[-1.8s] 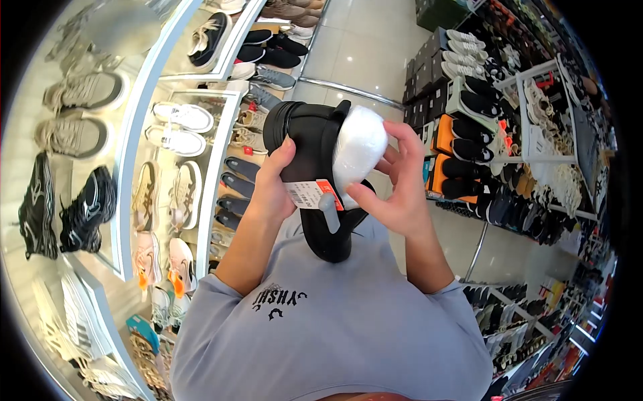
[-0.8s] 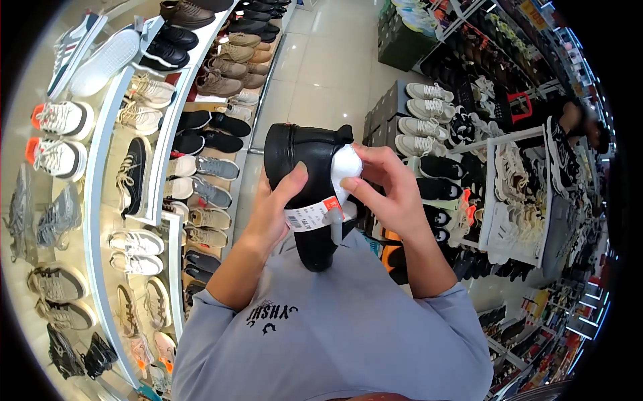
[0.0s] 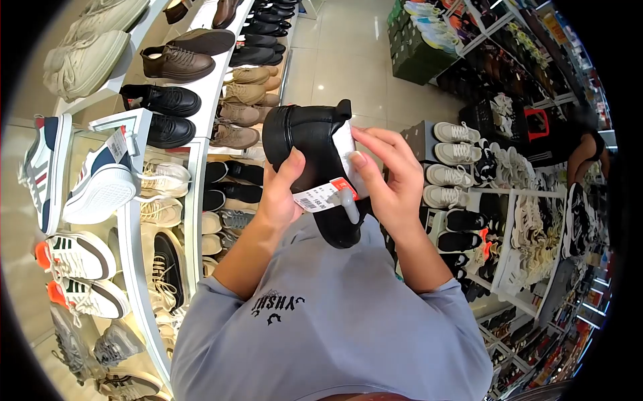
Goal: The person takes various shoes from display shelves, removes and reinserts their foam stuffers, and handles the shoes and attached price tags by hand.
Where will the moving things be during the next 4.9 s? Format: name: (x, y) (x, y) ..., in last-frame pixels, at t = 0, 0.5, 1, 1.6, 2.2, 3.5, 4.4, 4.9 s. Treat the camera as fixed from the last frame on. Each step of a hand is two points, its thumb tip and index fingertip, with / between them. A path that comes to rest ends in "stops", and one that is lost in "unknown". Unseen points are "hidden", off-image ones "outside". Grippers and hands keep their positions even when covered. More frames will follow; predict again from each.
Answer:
black leather shoe: (316, 163) (324, 61) (351, 5) outside outside outside outside outside
white foam shoe stuffer: (345, 148) (347, 44) outside hidden hidden hidden hidden hidden
left hand: (295, 149)/(313, 122) (328, 45)/(315, 37) outside outside outside outside/(290, 2) outside (345, 19)/(348, 21)
right hand: (351, 162)/(355, 131) (351, 70)/(347, 39) (377, 7)/outside outside outside outside (314, 3)/(308, 4) (328, 48)/(325, 53)

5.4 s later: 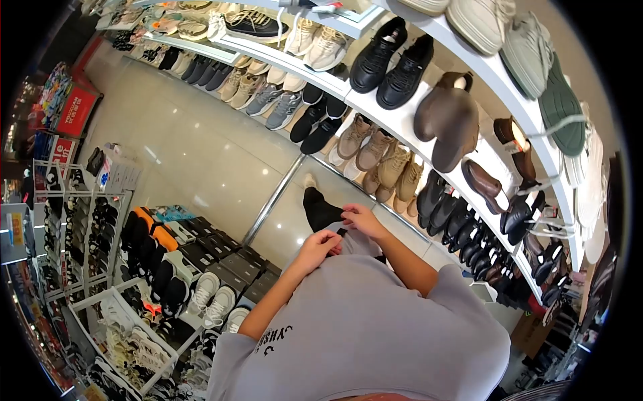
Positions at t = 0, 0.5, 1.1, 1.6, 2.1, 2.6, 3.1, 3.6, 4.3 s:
grey sneaker with navy heel: (327, 48) (317, 53) (316, 63) (168, 114) (139, 123) (126, 100) (116, 96) (95, 106) (90, 99)
left hand: (338, 238)/(340, 241) (270, 140)/(274, 143) (223, 116)/(229, 120) (134, 109)/(159, 107) (115, 115)/(130, 108) (108, 96)/(119, 86) (98, 96)/(106, 88) (80, 106)/(87, 99) (78, 96)/(85, 92)
right hand: (345, 213)/(343, 210) (311, 34)/(322, 34) (309, 47)/(327, 35) (148, 107)/(161, 83) (127, 98)/(135, 102) (131, 41)/(134, 43) (107, 67)/(111, 60) (91, 80)/(93, 81) (84, 81)/(85, 84)

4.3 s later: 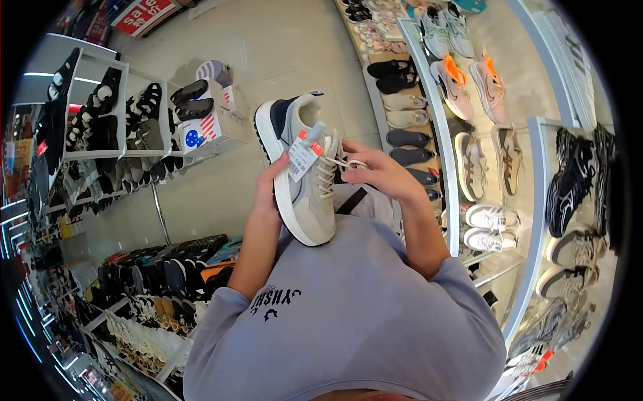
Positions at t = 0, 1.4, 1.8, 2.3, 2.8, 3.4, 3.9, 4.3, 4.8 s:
grey sneaker with navy heel: (301, 168) outside outside outside outside outside outside outside outside
left hand: (284, 153)/(306, 146) outside outside outside outside outside outside outside outside
right hand: (346, 176)/(338, 176) outside outside outside outside outside outside outside outside

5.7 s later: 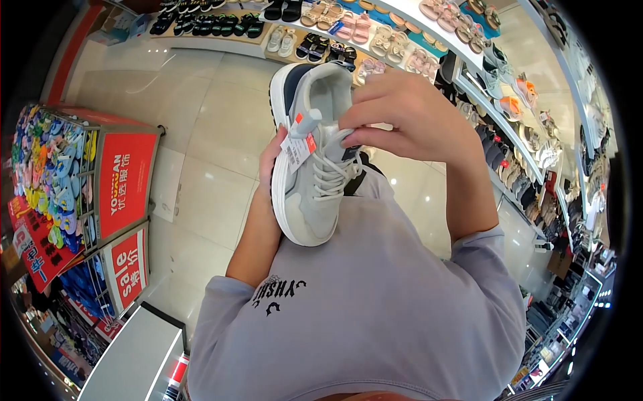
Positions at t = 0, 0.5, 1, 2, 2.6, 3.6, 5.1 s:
grey sneaker with navy heel: (311, 155) (305, 154) (314, 159) (461, 184) (523, 196) (558, 199) (559, 257)
left hand: (280, 127)/(312, 117) (270, 127)/(304, 111) (277, 125)/(323, 116) (459, 146)/(484, 165) (530, 180)/(526, 178) (561, 199)/(553, 185) (561, 262)/(558, 246)
right hand: (351, 137)/(354, 125) (331, 132)/(338, 119) (349, 125)/(340, 110) (504, 167)/(505, 155) (545, 206)/(549, 189) (561, 216)/(566, 206) (558, 269)/(559, 266)

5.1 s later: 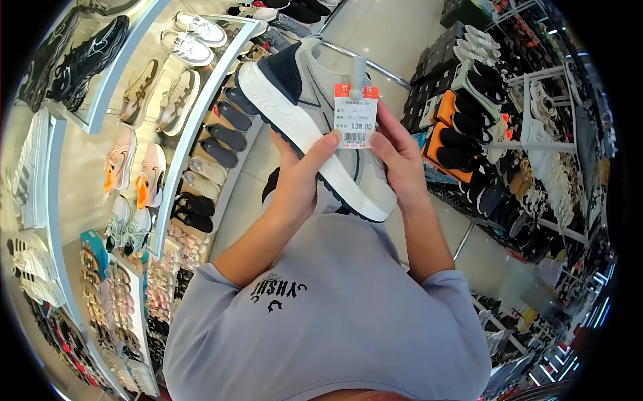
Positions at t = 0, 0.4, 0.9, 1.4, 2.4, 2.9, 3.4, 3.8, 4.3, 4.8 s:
grey sneaker with navy heel: (323, 132) (360, 73) outside outside outside outside outside outside outside outside
left hand: (333, 138)/(297, 116) (376, 76)/(327, 66) outside outside outside outside outside outside outside outside
right hand: (370, 137)/(369, 96) (400, 82)/(396, 53) outside outside outside outside outside outside outside outside

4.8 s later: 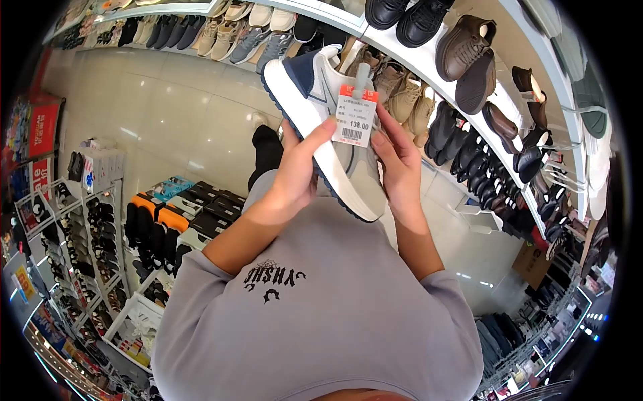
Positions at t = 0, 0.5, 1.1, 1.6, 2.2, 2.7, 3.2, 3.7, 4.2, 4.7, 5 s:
grey sneaker with navy heel: (329, 135) (272, 111) (238, 38) (244, 5) outside outside outside outside outside hidden hidden
left hand: (331, 122)/(312, 110) (264, 95)/(312, 93) (223, 32)/(255, 29) outside/(239, 10) (208, 31)/(218, 41) (216, 50)/(228, 57) (190, 37)/(201, 42) (115, 95)/(125, 94) (105, 79)/(114, 78) (90, 57)/(96, 57) (86, 53)/(92, 53)
right hand: (375, 135)/(376, 105) (335, 151)/(325, 133) (235, 71)/(265, 54) (233, 39)/(252, 35) outside outside (317, 1)/(328, 5) (192, 38)/(208, 31) (152, 34)/(159, 33) outside outside

